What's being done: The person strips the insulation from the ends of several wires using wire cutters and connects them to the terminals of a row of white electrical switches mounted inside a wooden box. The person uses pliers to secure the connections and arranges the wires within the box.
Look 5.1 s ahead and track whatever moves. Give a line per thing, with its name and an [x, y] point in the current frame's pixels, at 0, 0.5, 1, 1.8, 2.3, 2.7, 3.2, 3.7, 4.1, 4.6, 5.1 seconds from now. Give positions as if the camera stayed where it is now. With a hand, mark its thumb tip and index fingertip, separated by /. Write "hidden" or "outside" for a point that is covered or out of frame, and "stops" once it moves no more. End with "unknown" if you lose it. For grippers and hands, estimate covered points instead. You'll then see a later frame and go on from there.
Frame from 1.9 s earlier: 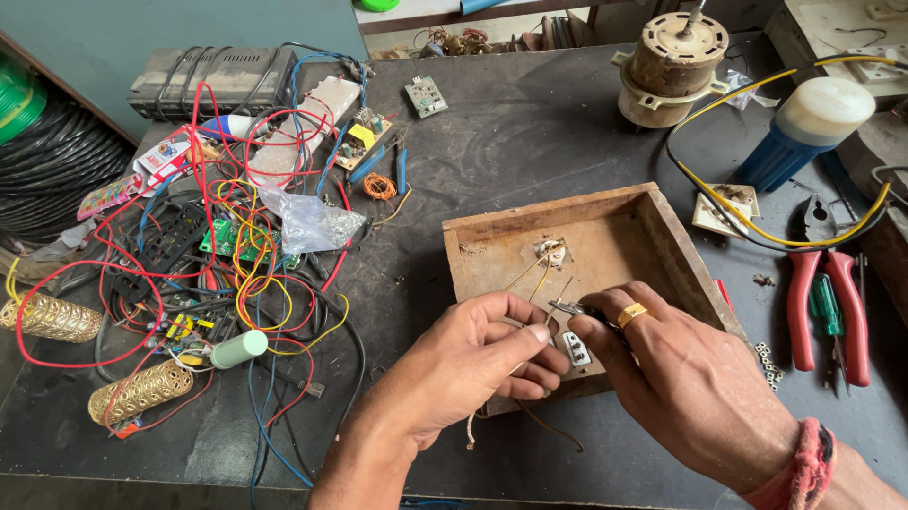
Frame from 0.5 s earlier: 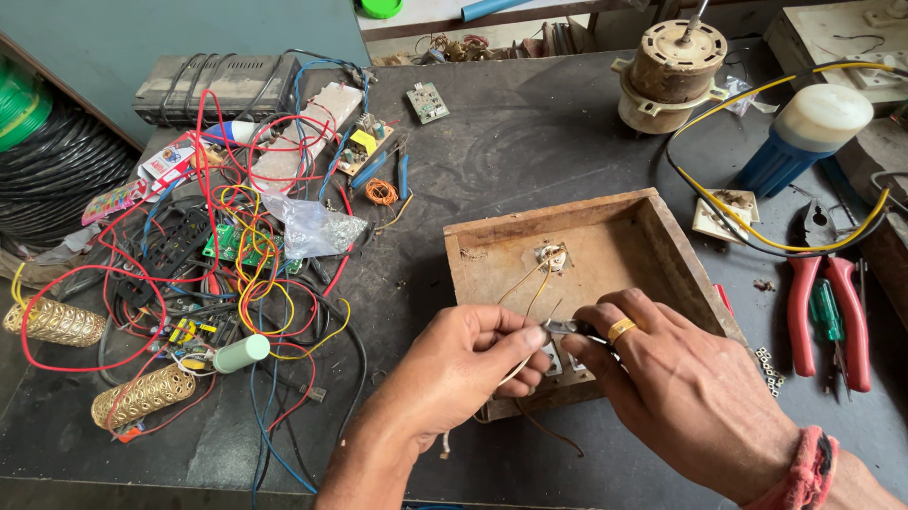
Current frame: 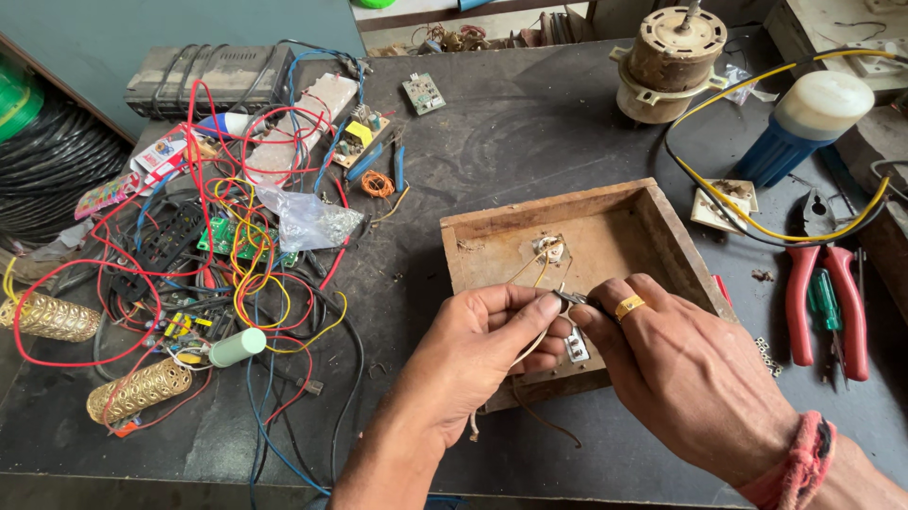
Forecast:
blue-handled wire stripper: [579, 300] [582, 296] [579, 294] [577, 292] [578, 294] [576, 286] [599, 261] [602, 269] [592, 319] [583, 321] [578, 316]
short beige wire piece: [526, 351] [535, 351] [521, 363] [517, 369] [515, 371] [560, 283] [590, 272] [590, 281] [543, 337] [490, 400] [523, 391]
left hand: [546, 301]/[561, 312] [557, 297]/[569, 310] [552, 294]/[570, 311] [556, 293]/[572, 313] [560, 301]/[569, 310] [563, 292]/[555, 303] [596, 287]/[604, 327] [591, 295]/[596, 336] [541, 336]/[543, 337] [534, 340]/[539, 334] [544, 325]/[556, 334]
right hand: [580, 324]/[603, 313] [577, 318]/[611, 313] [574, 317]/[603, 308] [594, 320]/[611, 314] [587, 322]/[596, 311] [587, 313]/[606, 308] [624, 297]/[621, 276] [625, 298]/[622, 281] [593, 354]/[591, 303] [578, 348]/[577, 297] [573, 338]/[586, 302]

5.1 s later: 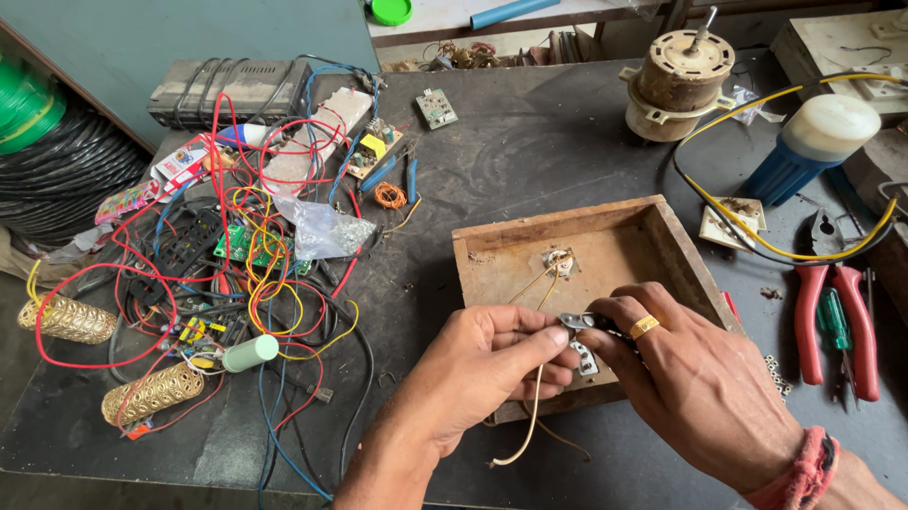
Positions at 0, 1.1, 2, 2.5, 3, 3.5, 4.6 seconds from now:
blue-handled wire stripper: [593, 323] [867, 222] [820, 269] [806, 288] [790, 309] stops
short beige wire piece: [536, 397] hidden [507, 354] [521, 362] [563, 361] [567, 367] [573, 365]
left hand: [558, 332]/[569, 341] [673, 346]/[664, 354] [549, 359]/[545, 353] [559, 369]/[552, 361] [559, 367]/[552, 357] [543, 374]/[540, 357] [536, 364]/[540, 356]
right hand: [587, 345]/[599, 311] [764, 233]/[748, 249] [751, 244]/[774, 263] [688, 312]/[671, 284] [618, 365]/[598, 347] [616, 368]/[611, 354] [612, 363]/[624, 356]

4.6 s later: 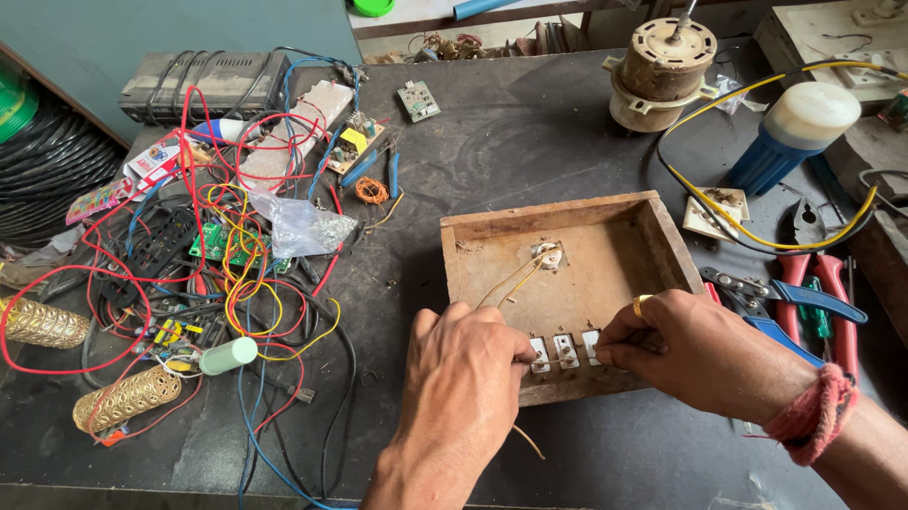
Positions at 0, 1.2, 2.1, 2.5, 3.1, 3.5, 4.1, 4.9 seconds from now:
blue-handled wire stripper: [773, 302] [758, 300] [578, 304] [577, 312] [624, 278] [608, 290] [604, 292] [635, 301]
short beige wire piece: [560, 361] [540, 336] [530, 295] [537, 294] [446, 262] [389, 308] stops
left hand: [522, 362]/[526, 354] [526, 345]/[523, 343] [522, 312]/[517, 316] [528, 312]/[523, 317] [434, 280]/[427, 277] [258, 289]/[235, 273] [254, 294]/[240, 288] [181, 294]/[169, 264]
right hand: [598, 359]/[610, 352] [758, 338]/[764, 290] [602, 336]/[581, 293] [591, 350]/[564, 284] [625, 316]/[629, 277] [605, 325]/[614, 286] [611, 327]/[611, 295] [620, 322]/[652, 326]

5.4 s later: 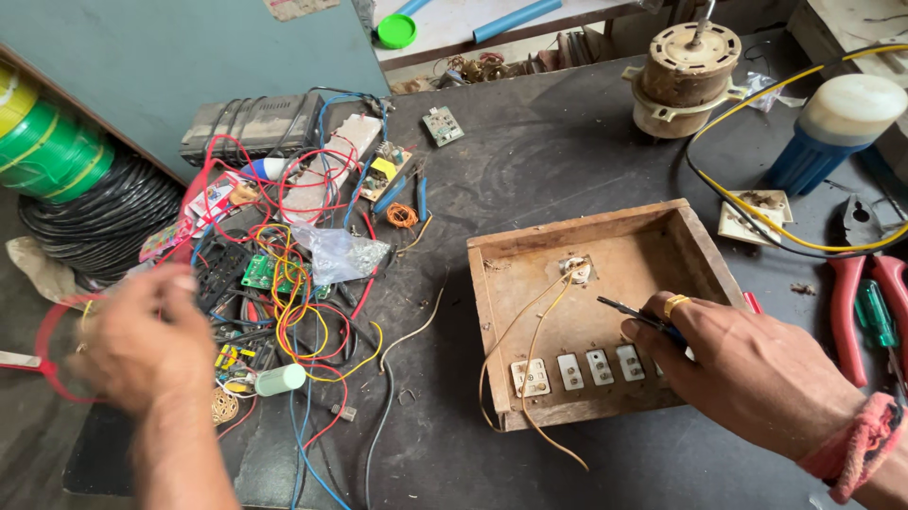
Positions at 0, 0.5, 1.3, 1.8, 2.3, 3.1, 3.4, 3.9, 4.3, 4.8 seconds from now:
blue-handled wire stripper: [647, 319] [640, 331] [553, 417] [701, 348] [680, 423] [644, 392] [691, 356] [676, 360] [685, 356] [696, 338]
long red wire: [177, 248] [197, 175] hidden [364, 407] outside [577, 427] [490, 383] [570, 370] [522, 368] [579, 379]
left hand: [180, 295]/[181, 286] outside/[70, 330] [381, 271]/[381, 289] [36, 304]/[51, 348] [57, 314]/[110, 383] [555, 450]/outside [434, 385]/[428, 448] [556, 373]/[545, 380] [486, 368]/[477, 352] [563, 384]/[562, 380]
right hand: [644, 343]/[673, 341] [621, 353]/[648, 338] [529, 453]/[515, 450] [664, 408]/[721, 455] [682, 431]/[730, 452] [625, 419]/[636, 400] [646, 376]/[674, 362] [652, 393]/[703, 389] [657, 389]/[698, 377] [659, 376]/[680, 365]

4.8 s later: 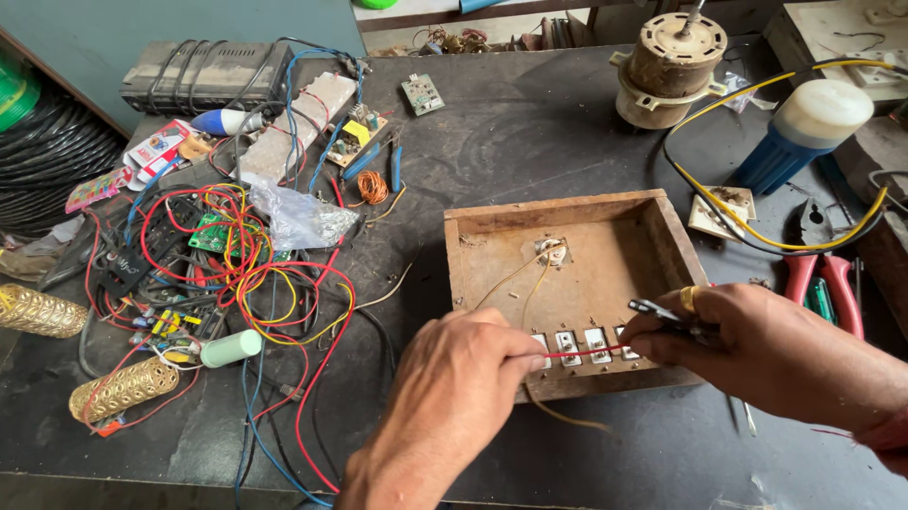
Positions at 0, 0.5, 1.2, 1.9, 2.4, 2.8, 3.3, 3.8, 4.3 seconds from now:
blue-handled wire stripper: [674, 320] [651, 322] [647, 329] [623, 326] [621, 328] [622, 327] [622, 326] [636, 323] [653, 300]
long red wire: [567, 354] [557, 353] [561, 349] [553, 351] [552, 355] [553, 354] [551, 355] [543, 344] [541, 317]
left hand: [544, 361]/[542, 357] [530, 359]/[529, 350] [538, 356]/[530, 344] [524, 362]/[521, 354] [526, 363]/[518, 350] [527, 356]/[519, 354] [527, 361]/[520, 349] [513, 351]/[509, 343] [513, 328]/[514, 333]
right hand: [636, 356]/[656, 347] [627, 344]/[670, 348] [624, 349]/[673, 351] [607, 345]/[638, 342] [603, 350]/[623, 340] [604, 349]/[632, 343] [603, 347]/[634, 344] [613, 349]/[649, 349] [600, 334]/[606, 332]

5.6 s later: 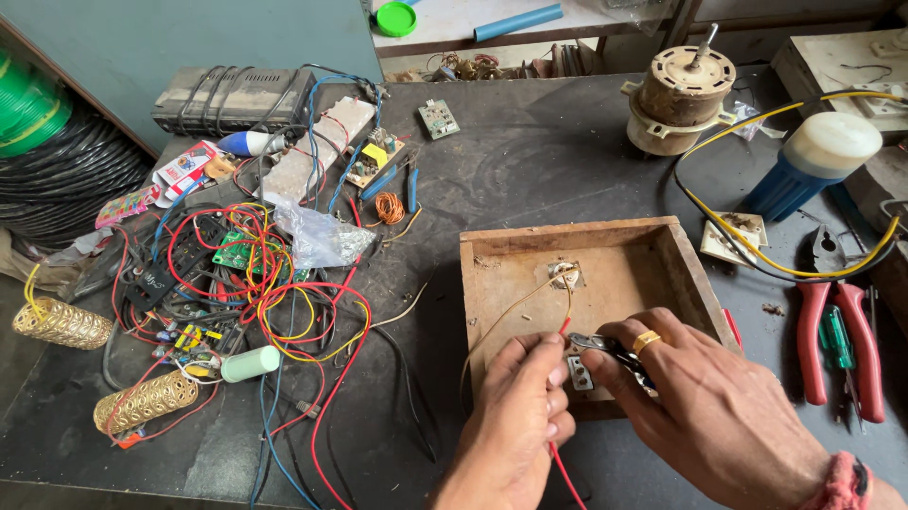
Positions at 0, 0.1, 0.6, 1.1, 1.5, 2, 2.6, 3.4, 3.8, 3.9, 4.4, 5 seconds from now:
blue-handled wire stripper: [607, 348] [608, 349] [609, 345] [597, 344] [592, 331] [772, 255] [601, 274] [595, 290] [590, 284] [590, 286] [590, 296] [592, 288]
long red wire: [556, 456] [564, 458] [567, 456] [560, 456] [576, 495] [325, 425] [525, 403] [527, 368] [537, 382] [535, 377] [542, 391] [552, 456]
wooden box with white switches: [593, 310] [593, 310] [593, 310] [593, 310] [593, 310] [614, 324] [610, 311] stops
left hand: [556, 341]/[559, 350] [560, 345]/[563, 352] [561, 346]/[571, 355] [562, 339]/[564, 350] [572, 333]/[573, 350] [668, 378]/[664, 374] [546, 243]/[559, 242] [555, 276]/[560, 276] [561, 283]/[566, 279] [560, 286]/[565, 283] [568, 290]/[569, 284] [575, 274]/[576, 287]
right hand: [610, 382]/[607, 342] [607, 379]/[612, 345] [614, 379]/[601, 340] [597, 365]/[621, 359] [599, 356]/[621, 357] [764, 200]/[748, 253] [598, 288]/[601, 281] [595, 318]/[594, 277] [595, 322]/[600, 287] [594, 321]/[597, 284] [592, 321]/[602, 309] [591, 301]/[620, 322]

